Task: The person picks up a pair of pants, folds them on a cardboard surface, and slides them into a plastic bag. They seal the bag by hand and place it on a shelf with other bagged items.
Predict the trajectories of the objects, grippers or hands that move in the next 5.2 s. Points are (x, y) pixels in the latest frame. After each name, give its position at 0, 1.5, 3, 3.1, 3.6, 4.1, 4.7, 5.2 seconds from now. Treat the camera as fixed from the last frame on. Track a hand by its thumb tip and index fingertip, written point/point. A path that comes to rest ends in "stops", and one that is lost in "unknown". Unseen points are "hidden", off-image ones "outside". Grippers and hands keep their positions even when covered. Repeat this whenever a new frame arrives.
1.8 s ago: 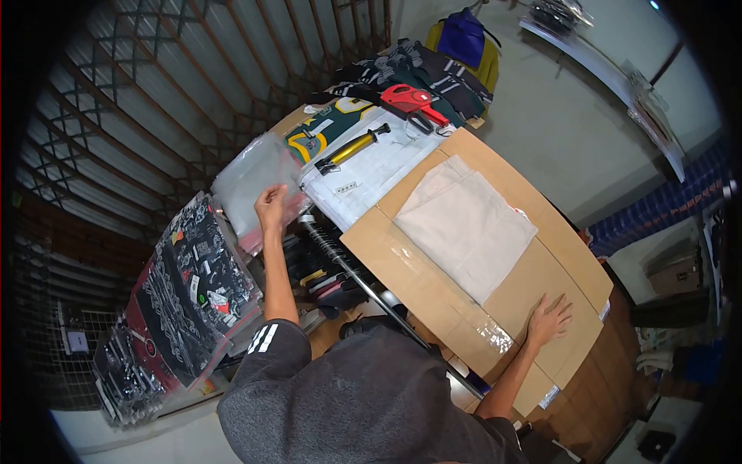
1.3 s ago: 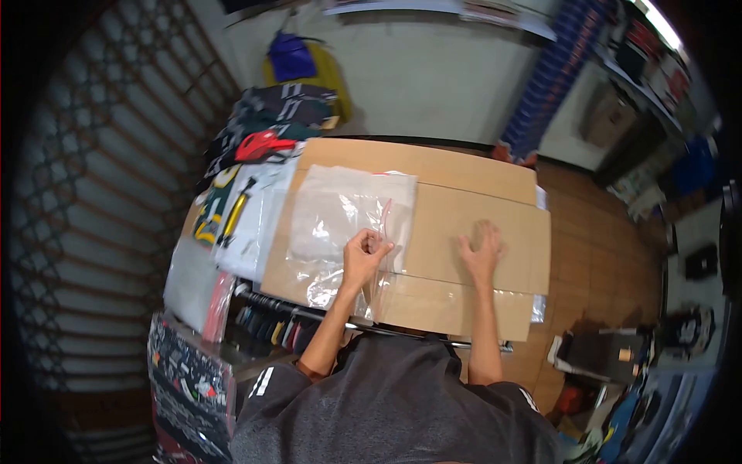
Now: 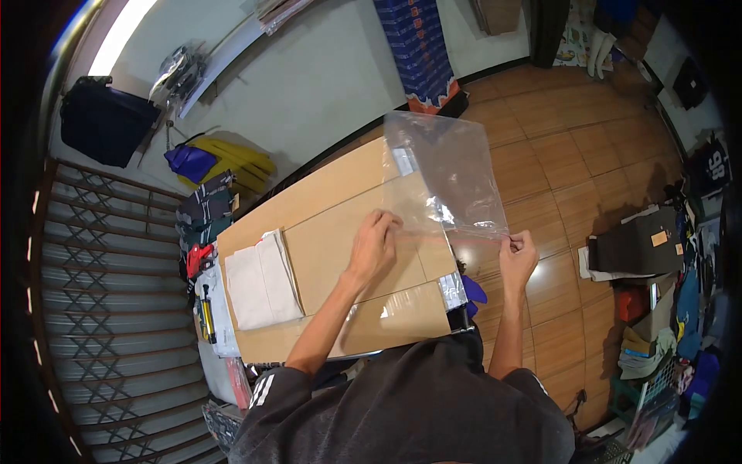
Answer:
folded beige pants: (262, 281) (262, 281) (266, 284) (268, 283) (286, 276) (289, 270) stops
clear plastic bag: (445, 180) (417, 232) (348, 257) (349, 256) (328, 263) (347, 259) (350, 258) (355, 260)
left hand: (389, 232)/(396, 222) (380, 184)/(380, 181) (274, 272)/(265, 253) (279, 275)/(270, 254) (308, 273)/(304, 251) (310, 268)/(303, 246) (314, 314)/(312, 292) (304, 317)/(298, 281)
right hand: (506, 237)/(511, 240) (414, 293)/(422, 291) (319, 285)/(323, 279) (319, 281)/(324, 277) (303, 282)/(307, 281) (331, 309)/(333, 297) (328, 316)/(334, 306) (326, 314)/(334, 312)

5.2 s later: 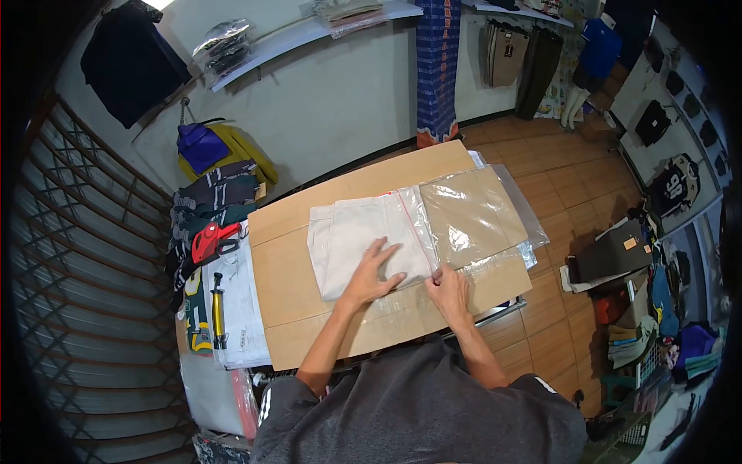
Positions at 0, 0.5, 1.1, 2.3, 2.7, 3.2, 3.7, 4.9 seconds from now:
folded beige pants: (371, 242) (381, 242) (395, 238) (493, 211) (484, 216) (487, 212) (539, 192) (502, 188)
clear plastic bag: (473, 217) (474, 216) (472, 215) (482, 215) (478, 216) (473, 217) (530, 196) (499, 196)
left hand: (407, 283)/(399, 245) (416, 275)/(397, 241) (381, 267)/(358, 246) (458, 259)/(443, 220) (442, 256)/(428, 233) (418, 251)/(413, 244) (479, 256)/(450, 239) (536, 298)/(531, 286)
right hand: (431, 278)/(437, 276) (424, 273)/(430, 275) (423, 273)/(428, 275) (522, 242)/(524, 246) (534, 219)/(540, 213) (523, 212)/(521, 209) (572, 188)/(573, 183) (524, 163)/(520, 155)

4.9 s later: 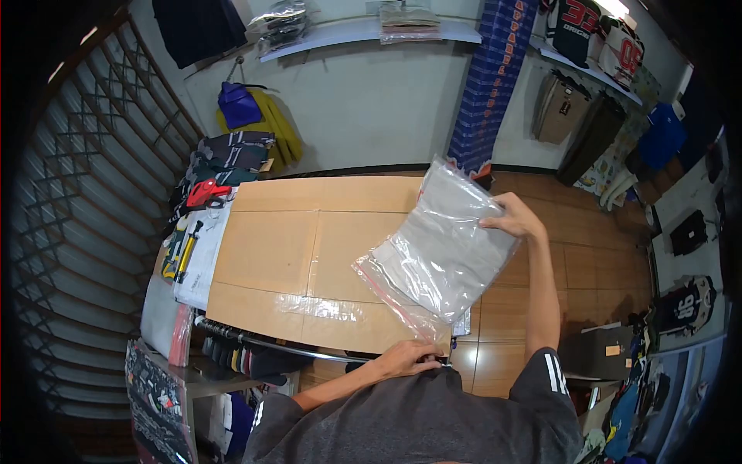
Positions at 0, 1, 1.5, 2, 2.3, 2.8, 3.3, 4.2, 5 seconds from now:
folded beige pants: (446, 244) (420, 247) (404, 249) (338, 261) stops
clear plastic bag: (441, 251) (417, 254) (403, 255) (337, 266) stops
left hand: (437, 368)/(440, 354) (398, 363)/(403, 361) (359, 370)/(368, 363) (315, 359)/(323, 351) (289, 308)/(277, 292) (292, 321)/(284, 312) (294, 319)/(284, 312) (292, 318)/(286, 311) (298, 322)/(286, 307)
right hand: (481, 226)/(485, 216) (399, 258)/(407, 228) (426, 264)/(450, 242) (366, 278)/(390, 255) (376, 319)/(399, 310) (391, 335)/(389, 339) stops

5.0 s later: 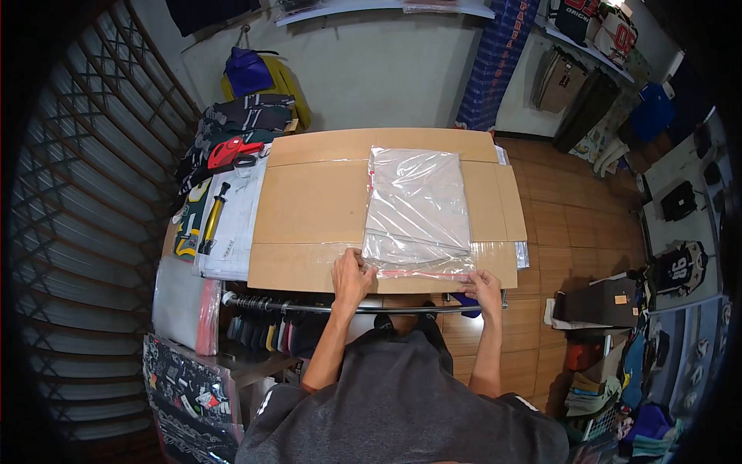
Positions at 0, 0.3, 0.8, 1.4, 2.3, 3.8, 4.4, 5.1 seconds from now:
left hand: (373, 270)/(359, 255) (368, 263)/(359, 256) (361, 269)/(355, 262) (360, 271)/(350, 265) (375, 270)/(360, 264) (373, 272)/(361, 263) (378, 274)/(366, 262) (384, 274)/(378, 264)

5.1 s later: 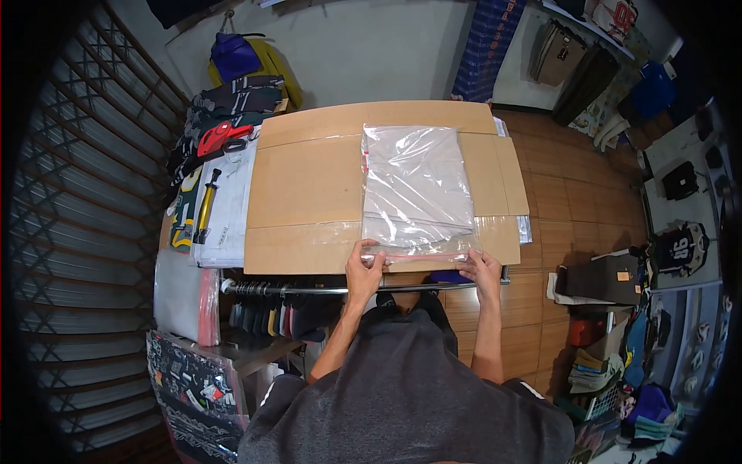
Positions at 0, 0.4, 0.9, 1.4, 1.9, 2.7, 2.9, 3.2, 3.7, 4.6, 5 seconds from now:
left hand: (382, 252)/(376, 243) (390, 253)/(385, 244) (397, 253)/(390, 244) (403, 252)/(396, 246) (410, 253)/(400, 244) (409, 253)/(395, 246) (413, 253)/(399, 246) (415, 252)/(401, 245) (420, 254)/(406, 245) (431, 252)/(419, 244) (436, 253)/(425, 244)

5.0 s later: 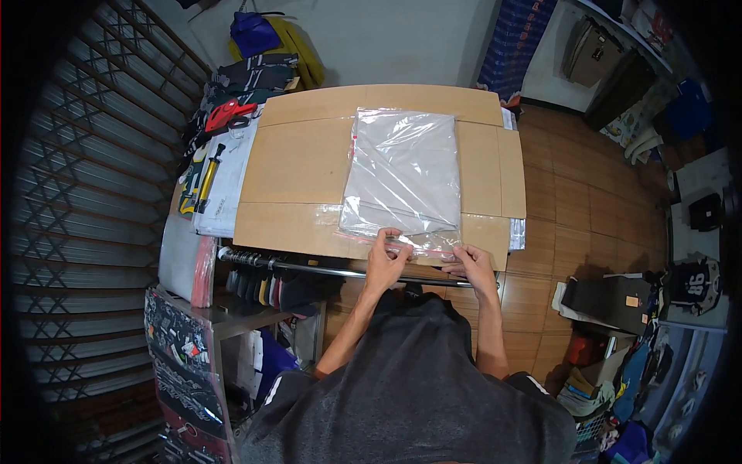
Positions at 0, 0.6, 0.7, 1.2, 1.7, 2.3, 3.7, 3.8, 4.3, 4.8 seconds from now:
folded beige pants: (402, 168) (402, 168) (402, 168) (402, 168) (402, 168) (401, 169) (622, 294) (628, 280) (625, 170) (584, 100)
clear plastic bag: (401, 179) (402, 180) (402, 180) (403, 180) (402, 180) (401, 180) (616, 297) (622, 284) (622, 175) (584, 106)
left hand: (409, 247)/(399, 236) (416, 248)/(405, 236) (416, 247)/(404, 236) (422, 247)/(411, 236) (419, 248)/(412, 236) (352, 189)/(334, 172) (616, 269)/(616, 264) (622, 256)/(621, 251) (612, 152)/(607, 148) (568, 91)/(564, 90)
right hand: (456, 246)/(451, 254) (462, 241)/(451, 250) (462, 241)/(451, 250) (461, 242)/(450, 249) (461, 240)/(455, 247) (450, 200)/(460, 196) (629, 318)/(628, 320) (635, 304)/(634, 306) (640, 189)/(641, 192) (597, 105)/(598, 107)

